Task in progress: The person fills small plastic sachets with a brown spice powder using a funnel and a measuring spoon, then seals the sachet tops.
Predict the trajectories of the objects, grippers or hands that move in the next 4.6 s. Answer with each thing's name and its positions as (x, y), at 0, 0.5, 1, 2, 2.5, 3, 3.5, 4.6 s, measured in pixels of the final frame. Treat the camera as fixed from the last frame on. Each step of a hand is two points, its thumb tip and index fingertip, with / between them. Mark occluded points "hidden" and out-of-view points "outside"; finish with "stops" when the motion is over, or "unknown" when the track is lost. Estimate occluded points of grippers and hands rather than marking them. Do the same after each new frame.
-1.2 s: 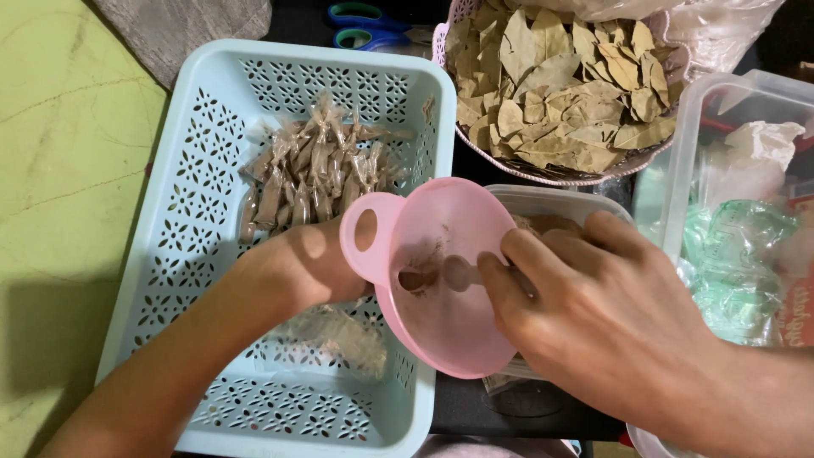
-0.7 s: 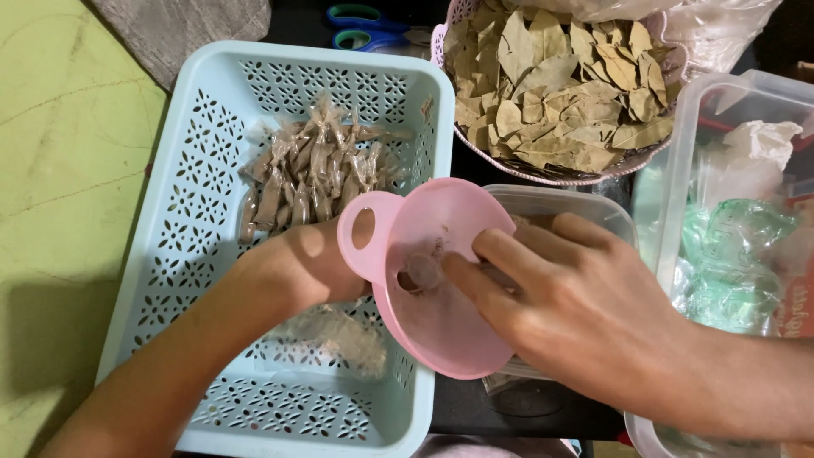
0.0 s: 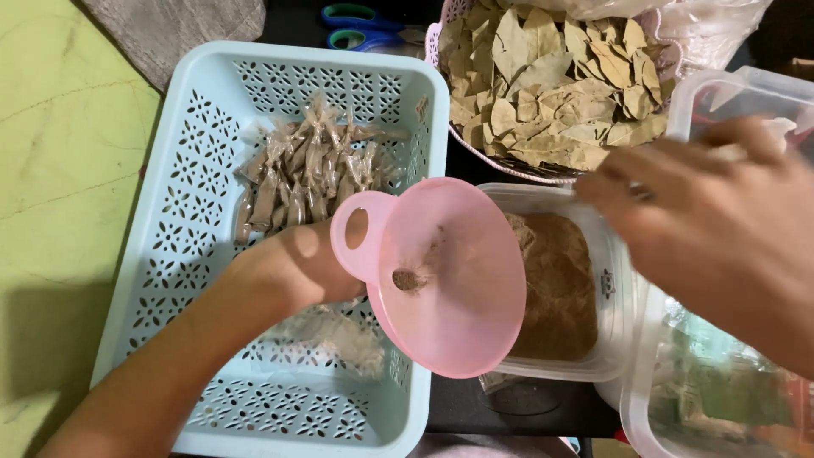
pink plastic funnel: (440, 276) (437, 277) (441, 273) (442, 269) (443, 274) (437, 259) (471, 212) (475, 179)
small white measuring spoon: (640, 192) (552, 270) (592, 190) (449, 254) (563, 153) (537, 267) stops
left hand: (360, 225)/(376, 225) (351, 215)/(364, 218) (324, 246)/(330, 249) (356, 264)/(356, 271) (358, 251)/(354, 261) (380, 259)/(367, 274) (413, 291)/(432, 270) (525, 246)/(538, 227)
right hand: (626, 200)/(586, 191) (595, 247)/(563, 255) (623, 179)/(604, 168) (497, 253)/(476, 244) (612, 164)/(587, 157) (515, 304)/(481, 229) (553, 321)/(507, 163) (532, 284)/(523, 192)

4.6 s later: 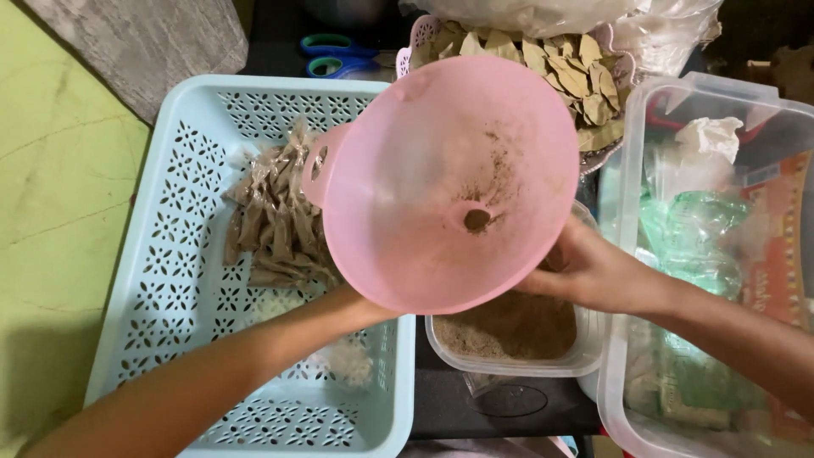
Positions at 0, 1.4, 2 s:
pink plastic funnel: (449, 187) (538, 168) (529, 149)
left hand: (497, 246)/(508, 228) (502, 245)/(503, 233) (496, 250)/(509, 205)
right hand: (512, 283)/(498, 197) (520, 268)/(492, 238) (527, 266)/(507, 252)

